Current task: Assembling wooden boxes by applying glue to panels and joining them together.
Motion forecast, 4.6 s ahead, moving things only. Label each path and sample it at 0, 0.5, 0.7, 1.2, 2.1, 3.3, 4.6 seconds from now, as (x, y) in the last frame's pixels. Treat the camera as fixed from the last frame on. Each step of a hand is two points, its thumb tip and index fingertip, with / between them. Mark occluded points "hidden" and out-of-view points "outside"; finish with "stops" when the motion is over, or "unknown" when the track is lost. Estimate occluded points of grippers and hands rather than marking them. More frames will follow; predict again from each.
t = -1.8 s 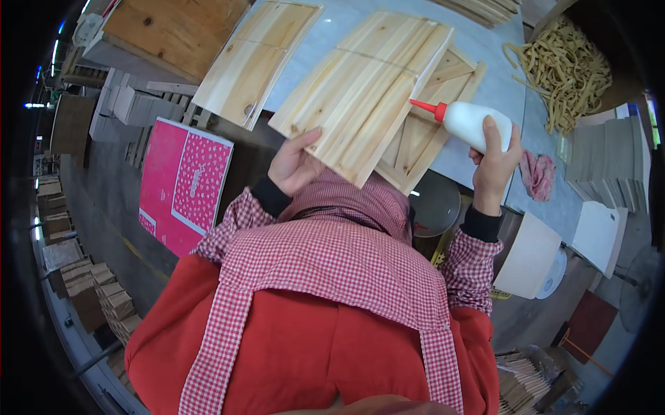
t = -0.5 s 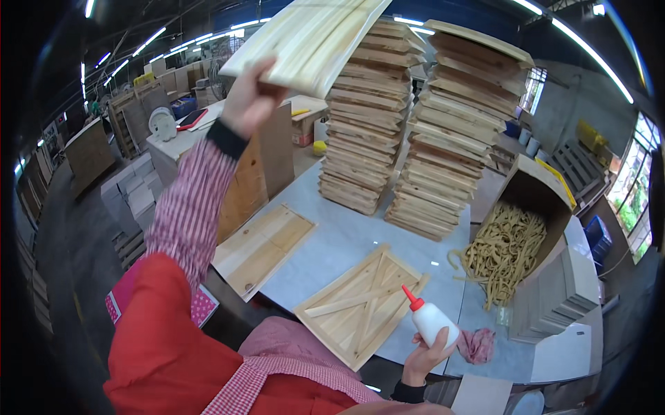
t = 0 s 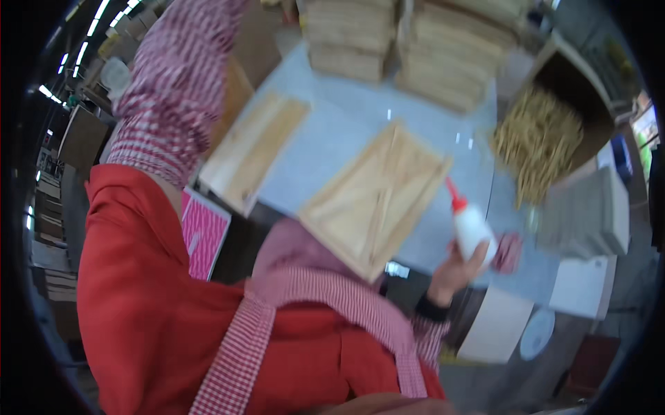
white glue bottle with red nozzle: (473, 230) (469, 193) (499, 196) (446, 171) (454, 168) (434, 216) (466, 205)
wide grooved wooden panel with cross brace: (376, 202) (370, 200) (382, 188) (351, 210) (355, 212) (352, 216) (363, 208)
right hand: (489, 244)/(481, 233) (485, 199)/(482, 197) (514, 208)/(505, 200) (459, 170)/(464, 171) (455, 163)/(472, 158) (435, 214)/(451, 203) (475, 199)/(478, 201)

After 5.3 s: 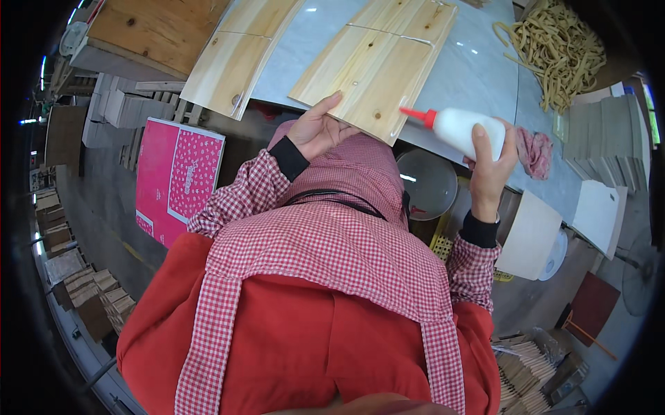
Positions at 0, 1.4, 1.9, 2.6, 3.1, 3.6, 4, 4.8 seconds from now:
white glue bottle with red nozzle: (467, 132) (487, 59) (536, 132) hidden hidden (480, 237) stops
wide grooved wooden panel with cross brace: (376, 60) (375, 61) (385, 59) (364, 75) stops
pale wooden panel with raised frame: hidden hidden hidden (103, 243) (103, 243) (103, 243) (152, 176) (143, 200)
left hand: (337, 93)/(357, 92) (330, 99)/(349, 95) (333, 103)/(352, 100) (351, 122)/(365, 138) (266, 165)/(276, 159) (208, 230)/(198, 231) (147, 239)/(139, 240) (160, 240)/(155, 238)
right hand: (483, 122)/(489, 118) (492, 58)/(506, 60) (541, 135)/(549, 144) (511, 81)/(519, 81) (283, 138)/(286, 139) (276, 165)/(280, 165) (269, 180)/(272, 180) (271, 188)/(272, 187)

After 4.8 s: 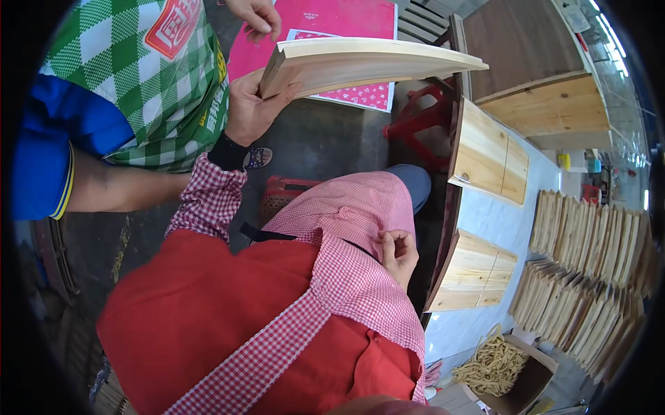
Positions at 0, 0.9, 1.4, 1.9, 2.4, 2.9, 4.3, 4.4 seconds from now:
pale wooden panel with raised frame: (369, 64) (321, 74) (308, 79) (347, 83) (420, 82) (350, 123) (345, 172) (346, 175)
left hand: (296, 87)/(294, 73) (281, 100)/(282, 93) (273, 105)/(276, 100) (288, 121)/(298, 118) (336, 137)/(349, 136) (311, 142)/(290, 115) (302, 175)/(311, 163) (304, 175)/(313, 164)
right hand: (386, 235)/(387, 235) (370, 198)/(368, 198) (372, 201)/(373, 205) (394, 165)/(400, 157) (433, 128)/(440, 121) (376, 161)/(382, 139) (346, 183)/(349, 168) (349, 184)/(351, 169)

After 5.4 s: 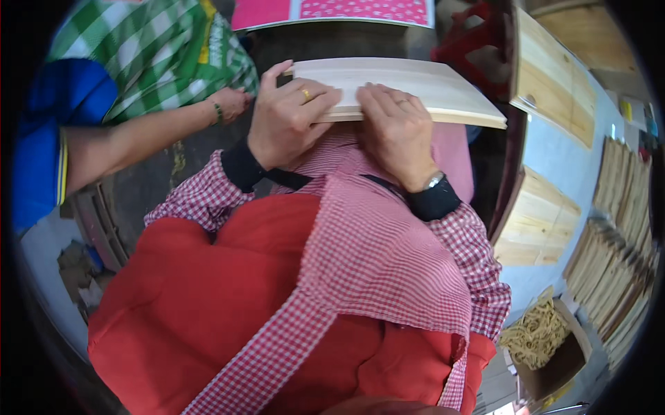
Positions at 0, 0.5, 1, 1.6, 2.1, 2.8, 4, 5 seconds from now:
pale wooden panel with raised frame: (395, 91) (351, 95) (363, 91) (370, 95) (394, 58) (498, 24) (396, 23) (409, 36)
left hand: (320, 114)/(333, 91) (315, 118)/(331, 98) (319, 122)/(339, 106) (334, 124)/(352, 109) (338, 59)/(354, 8) outside (378, 37)/(392, 13) (402, 74)/(388, 50)
right hand: (369, 112)/(365, 92) (380, 113)/(376, 91) (383, 119)/(374, 98) (400, 119)/(400, 93) (432, 82)/(433, 62) (522, 40)/(506, 45) (445, 61)/(456, 50) (445, 62)/(443, 43)

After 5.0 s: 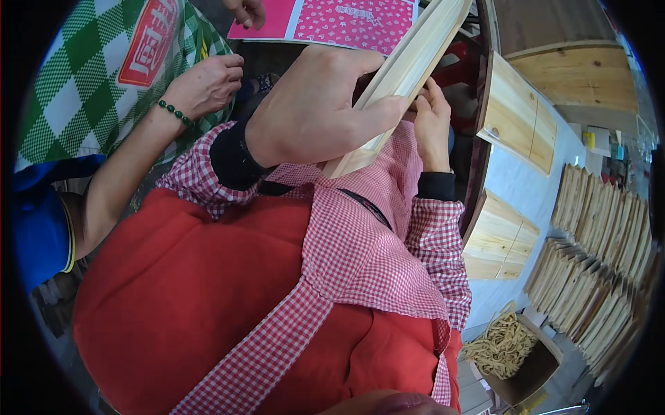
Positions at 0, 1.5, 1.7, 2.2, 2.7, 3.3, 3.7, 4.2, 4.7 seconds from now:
pale wooden panel with raised frame: (405, 73) (505, 90) (588, 154) (546, 45) outside outside (599, 204) stops
left hand: (395, 103)/(384, 82) (378, 60)/(379, 58) (324, 56)/(332, 34) (298, 33)/(316, 30) (286, 16)/(306, 9) outside (455, 214)/(446, 221) (470, 230)/(458, 232) (479, 234)/(468, 238)
right hand: (422, 95)/(422, 77) (435, 84)/(428, 89) (450, 114)/(435, 110) (419, 128)/(411, 132) (415, 184)/(404, 195) (434, 241)/(428, 240) (460, 296)/(458, 294) (447, 350)/(452, 354) (441, 365)/(437, 376)

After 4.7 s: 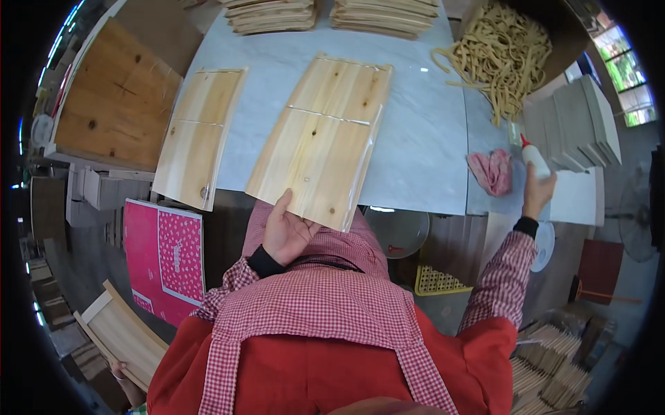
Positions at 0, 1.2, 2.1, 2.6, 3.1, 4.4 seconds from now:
white glue bottle with red nozzle: (534, 160) (435, 86) (520, 152) (522, 158) stops
wide grooved wooden panel with cross brace: (322, 137) (320, 135) (321, 129) (324, 123) (332, 128) (373, 63)
left hand: (291, 190)/(311, 185) (291, 192)/(306, 181) (287, 189)/(306, 177) (287, 187)/(305, 175) (328, 181)/(344, 175) (160, 165)/(175, 152)
right hand: (528, 164)/(544, 168) (440, 81)/(454, 81) (515, 160)/(526, 161) (493, 169)/(498, 173) (504, 118)/(509, 108) (434, 84)/(417, 64)

